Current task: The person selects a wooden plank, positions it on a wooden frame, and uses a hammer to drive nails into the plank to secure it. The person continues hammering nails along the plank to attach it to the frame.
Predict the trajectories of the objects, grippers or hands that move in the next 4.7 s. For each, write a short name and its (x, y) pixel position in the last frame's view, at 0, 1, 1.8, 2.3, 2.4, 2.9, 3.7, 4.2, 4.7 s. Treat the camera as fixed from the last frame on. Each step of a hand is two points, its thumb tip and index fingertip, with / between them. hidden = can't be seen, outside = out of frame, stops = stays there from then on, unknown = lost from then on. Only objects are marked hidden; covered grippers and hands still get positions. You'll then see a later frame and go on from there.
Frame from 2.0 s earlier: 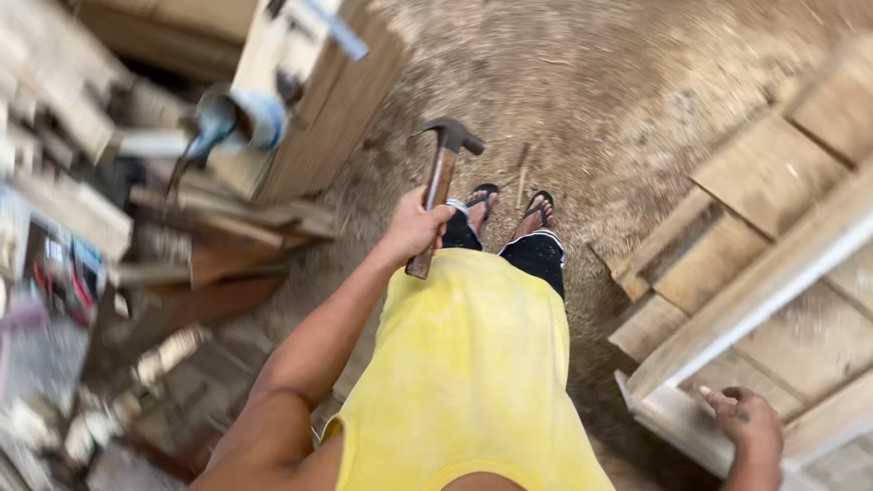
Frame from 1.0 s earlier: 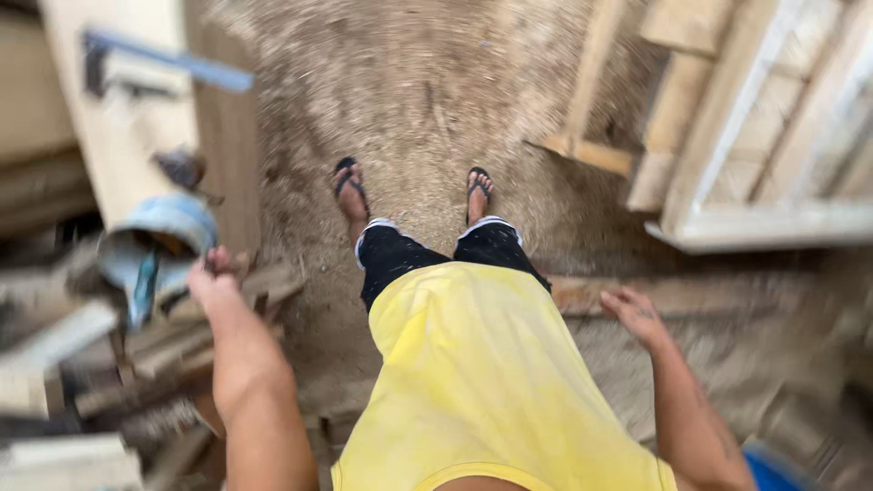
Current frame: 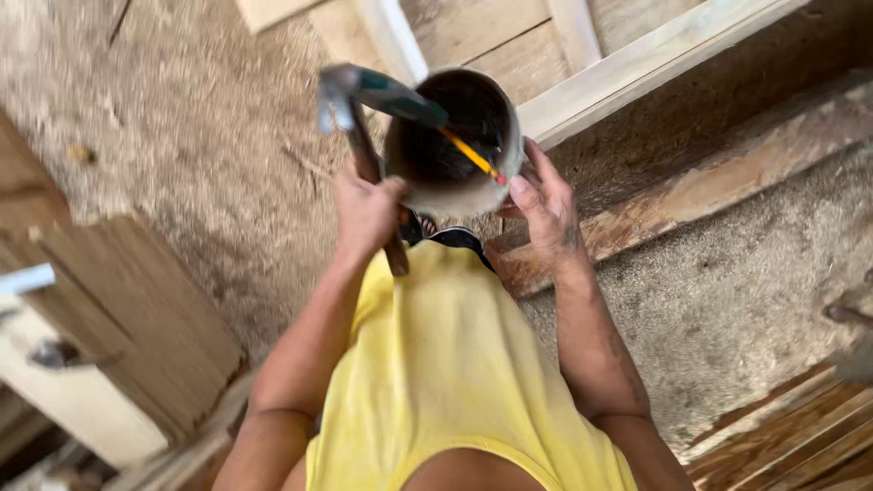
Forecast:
claw hammer with wooden handle: (362, 150) (479, 125) (516, 208) (499, 223) (500, 215) (577, 107) (509, 201) (497, 211) (490, 189)
blue and white can holding nails and tools: (453, 142) outside outside stops
left hand: (398, 179)/(388, 174) (507, 114)/(506, 126) (536, 185)/(543, 199) (518, 199)/(524, 212) (523, 190)/(528, 203) (609, 122)/(595, 129) (553, 185)/(551, 196) (521, 207)/(512, 216) (510, 202)/(480, 200)
right hand: (518, 179)/(523, 140) outside outside outside outside (588, 108)/(582, 113) (546, 174)/(538, 175) (471, 151)/(468, 154) (470, 144)/(467, 157)

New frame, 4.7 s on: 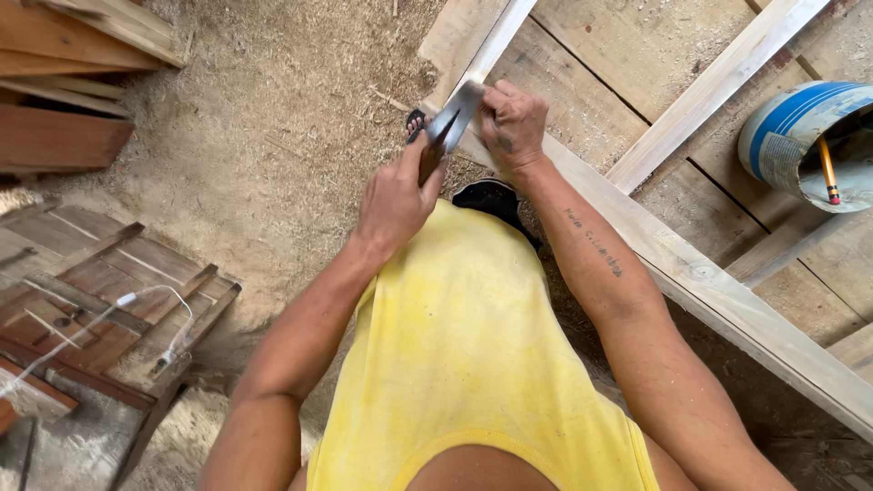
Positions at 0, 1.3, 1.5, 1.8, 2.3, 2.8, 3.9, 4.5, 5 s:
claw hammer with wooden handle: (442, 136) (450, 127) (448, 151) (445, 151) (433, 168) (439, 129) (569, 225) (615, 271) (602, 246)
left hand: (440, 167)/(424, 133) (451, 170)/(439, 159) (450, 166)/(438, 162) (445, 162)/(433, 159) (443, 165)/(428, 164) (441, 168)/(421, 172) (574, 258)/(554, 270) (606, 283)/(589, 277) (596, 274)/(575, 276)
right hand: (483, 92)/(468, 97) (498, 109)/(513, 116) (520, 104)/(526, 115) (542, 97)/(538, 116) (538, 92)/(539, 104) (543, 86)/(538, 99) (660, 212)/(658, 208) (641, 215)/(638, 215) (668, 217)/(664, 211)

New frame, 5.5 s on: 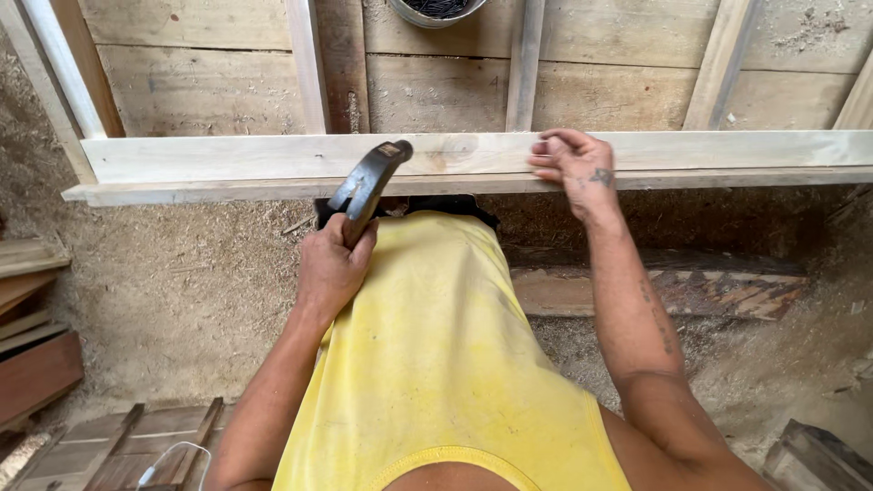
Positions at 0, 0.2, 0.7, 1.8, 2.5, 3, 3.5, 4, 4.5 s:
claw hammer with wooden handle: (366, 194) (386, 186) (432, 188) (537, 212) (437, 211) (429, 205) (422, 203) (443, 167) (605, 179)
small bunch of nails: hidden hidden hidden hidden hidden hidden outside (493, 143) (620, 196)
left hand: (373, 223)/(358, 236) (389, 220)/(375, 227) (440, 219)/(428, 232) (529, 242)/(509, 243) (449, 241)/(439, 246) (436, 241)/(422, 246) (421, 237)/(409, 239) (484, 199)/(477, 199) (626, 209)/(619, 214)
right hand: (549, 141)/(545, 130) (571, 149)/(573, 138) (567, 136)/(563, 127) (533, 163)/(533, 164) (494, 56)/(482, 51) outside outside (505, 130)/(498, 137) (623, 189)/(612, 198)

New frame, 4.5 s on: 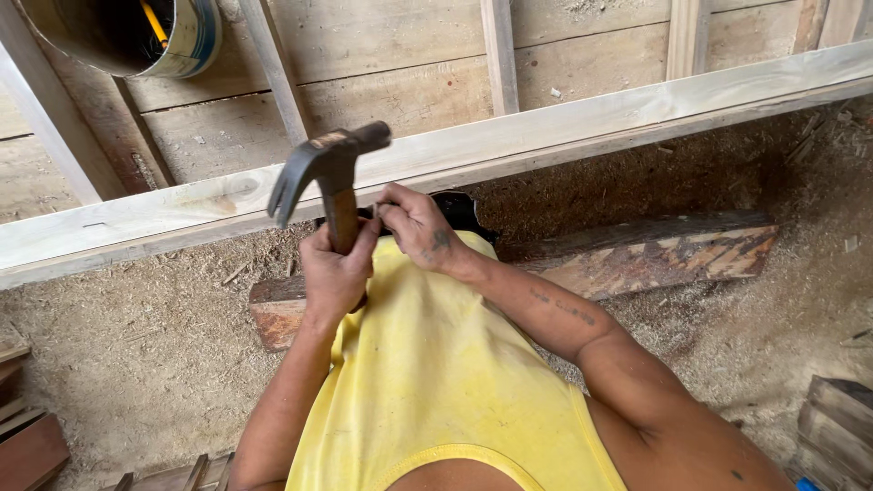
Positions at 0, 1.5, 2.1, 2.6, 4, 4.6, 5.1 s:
claw hammer with wooden handle: (338, 198) (512, 190) (550, 194) (596, 159) (736, 152) (738, 130) (791, 118)
left hand: (373, 223)/(373, 229) (537, 220)/(532, 225) (543, 214)/(530, 217) (623, 190)/(617, 173) (758, 176)/(743, 182) (736, 174)/(729, 175) (810, 147)/(800, 145)
right hand: (383, 201)/(377, 212) (530, 126)/(523, 133) (527, 133)/(532, 139) (620, 134)/(563, 185) (720, 88)/(717, 93) (721, 101)/(719, 98) (868, 52)/(778, 104)

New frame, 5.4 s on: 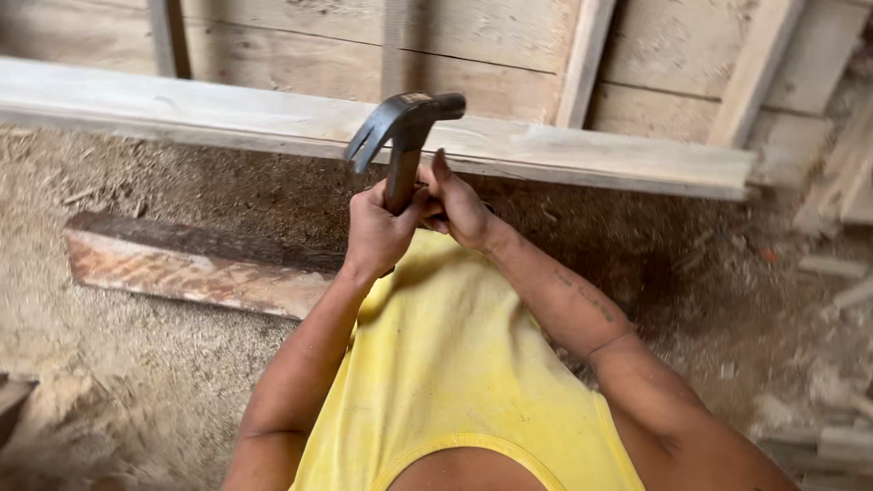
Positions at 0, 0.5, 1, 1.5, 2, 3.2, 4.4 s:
claw hammer with wooden handle: (402, 157) (460, 177) (559, 200) (595, 193) (577, 182) (757, 193) (754, 200)
small bunch of nails: hidden (493, 200) hidden hidden hidden (758, 223) hidden
left hand: (429, 194)/(433, 188) (496, 197)/(492, 201) (582, 224)/(573, 234) (590, 229)/(573, 227) (581, 222)/(568, 220) (760, 233)/(739, 227) (733, 224)/(722, 208)
right hand: (444, 150)/(395, 185) (508, 195)/(504, 188) (598, 141)/(593, 146) (586, 149)/(589, 156) (598, 144)/(592, 148) (736, 207)/(736, 218) (738, 161)/(733, 167)

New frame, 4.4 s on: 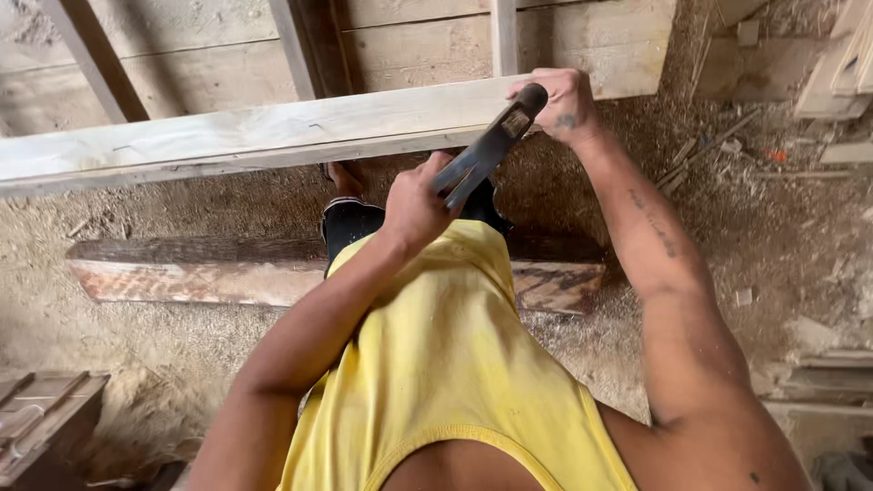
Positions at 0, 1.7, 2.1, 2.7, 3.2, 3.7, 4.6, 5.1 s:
claw hammer with wooden handle: (484, 150) (146, 346) (102, 339) (33, 329) outside outside outside outside
left hand: (464, 182)/(452, 166) (155, 340)/(168, 343) (111, 344)/(126, 347) (36, 326)/(50, 332) outside outside outside outside
right hand: (516, 96)/(517, 103) outside outside outside outside outside outside outside

